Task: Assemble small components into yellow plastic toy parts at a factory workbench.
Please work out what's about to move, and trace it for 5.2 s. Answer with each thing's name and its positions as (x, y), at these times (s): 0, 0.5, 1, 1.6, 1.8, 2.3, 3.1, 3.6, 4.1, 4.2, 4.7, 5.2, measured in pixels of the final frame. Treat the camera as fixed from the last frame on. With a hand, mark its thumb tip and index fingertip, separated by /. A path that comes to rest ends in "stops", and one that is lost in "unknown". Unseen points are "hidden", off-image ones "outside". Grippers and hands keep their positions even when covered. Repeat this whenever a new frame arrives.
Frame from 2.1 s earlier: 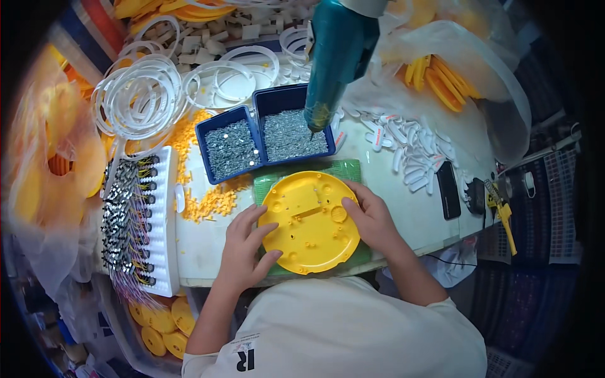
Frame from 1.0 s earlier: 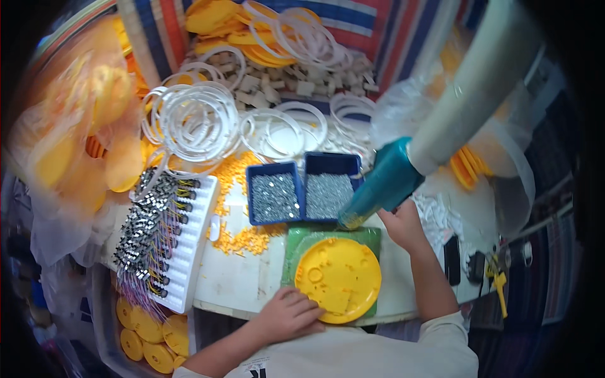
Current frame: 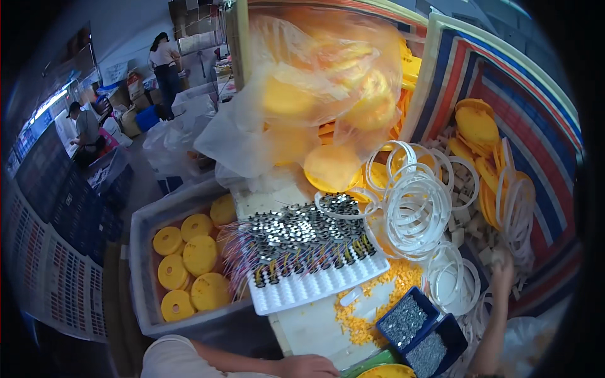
round yellow plastic toy base: (388, 373) outside outside outside outside stops
white square gearbox: (499, 256) (465, 321) outside outside outside outside stops
left hand: outside outside outside outside outside outside (417, 349)/(424, 344) (421, 346)/(423, 343) outside stops
right hand: (499, 263)/(503, 248) outside outside outside outside outside (431, 360)/(437, 356) outside outside (421, 375)/(427, 371) (419, 338)/(424, 337) (431, 374)/(435, 373)

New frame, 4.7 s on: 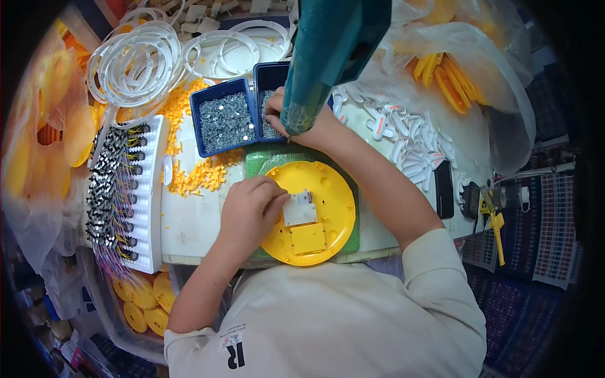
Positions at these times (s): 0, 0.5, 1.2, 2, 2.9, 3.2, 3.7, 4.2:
teal electric screwdriver: (331, 52) (331, 52) (331, 52) (380, 76) (384, 222) (404, 205) (388, 158) (369, 158)
left hand: (286, 199)/(278, 197) (283, 198)/(280, 194) (280, 117)/(279, 112) (288, 227)/(287, 221) (322, 229)/(321, 181) (319, 230)/(321, 182) (297, 258)/(295, 222) (295, 256)/(296, 222)
right hand: (271, 115)/(274, 109) (333, 121)/(335, 116) (323, 222)/(322, 217) (455, 109)/(328, 66) (378, 230)/(319, 209) (429, 220)/(335, 180) (417, 171)/(322, 139) (410, 169)/(316, 142)

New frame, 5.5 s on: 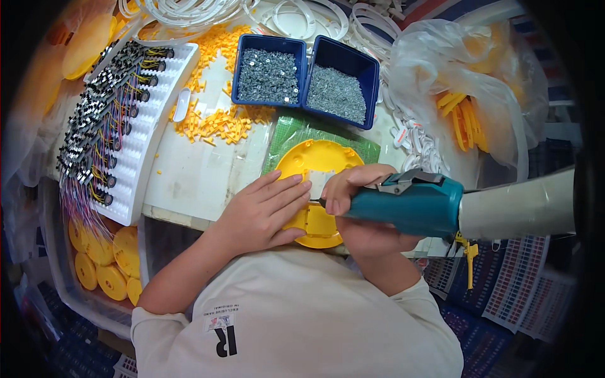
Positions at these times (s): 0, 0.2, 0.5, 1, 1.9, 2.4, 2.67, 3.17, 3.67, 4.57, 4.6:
teal electric screwdriver: (406, 205) (396, 209) (408, 194) (485, 111) (485, 111) (485, 111) (485, 111) (485, 111) (485, 111) (485, 111) (486, 69)
small round speaker with wired circuit board: hidden hidden hidden hidden hidden hidden (163, 180) (330, 193) (293, 190) stops
left hand: (300, 232)/(308, 194) (299, 231)/(307, 194) (301, 229)/(308, 194) (141, 150)/(134, 130) (93, 186)/(85, 178) (86, 183)/(81, 179) (142, 182)/(130, 172) (294, 161)/(295, 144) (263, 157)/(257, 139) (260, 80)/(260, 70) (261, 80)/(261, 71)
right hand: (428, 213)/(353, 167) (410, 215)/(338, 183) (443, 209)/(367, 142) (382, 312)/(395, 293) (354, 252)/(362, 250) (340, 237)/(344, 241) (315, 214)/(302, 190) (323, 207)/(325, 186) (291, 200)/(299, 185) (485, 102)/(461, 65) (487, 95)/(457, 57)

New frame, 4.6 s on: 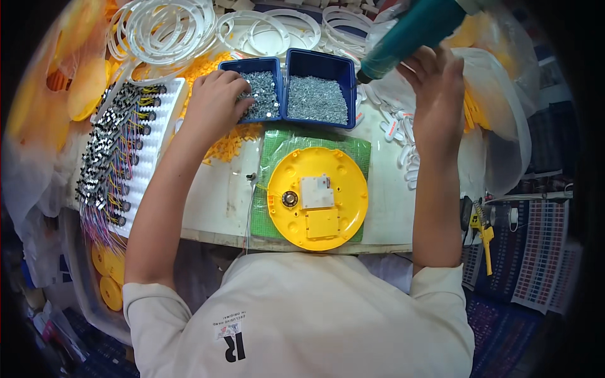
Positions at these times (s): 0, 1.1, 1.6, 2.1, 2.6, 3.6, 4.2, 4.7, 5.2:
teal electric screwdriver: (416, 31) (386, 151) (368, 171) (349, 154) (330, 149) (393, 153) (379, 148) (349, 158) (341, 166)
left hand: (247, 100)/(246, 91) (286, 208)/(289, 199) (293, 209)/(290, 201) (292, 205)/(284, 191) (294, 204)/(284, 191) (242, 98)/(237, 92) (279, 200)/(278, 193) (279, 206)/(277, 200) (281, 204)/(285, 184)
right hand: (451, 63)/(417, 35) (436, 164)/(323, 127) (418, 184)/(305, 152) (416, 166)/(317, 128) (407, 157)/(308, 128) (449, 169)/(343, 127) (436, 162)/(322, 121) (426, 175)/(302, 135) (426, 181)/(308, 131)

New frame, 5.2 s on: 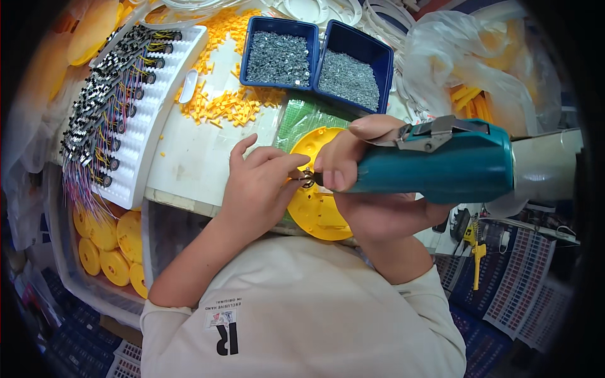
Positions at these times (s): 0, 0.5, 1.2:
teal electric screwdriver: (433, 163) (433, 170) (414, 176)
left hand: (293, 183)/(304, 161) (300, 194)/(312, 154) (306, 229)/(306, 175)
right hand: (468, 193)/(364, 110) (471, 202)/(368, 122) (449, 202)/(361, 137)

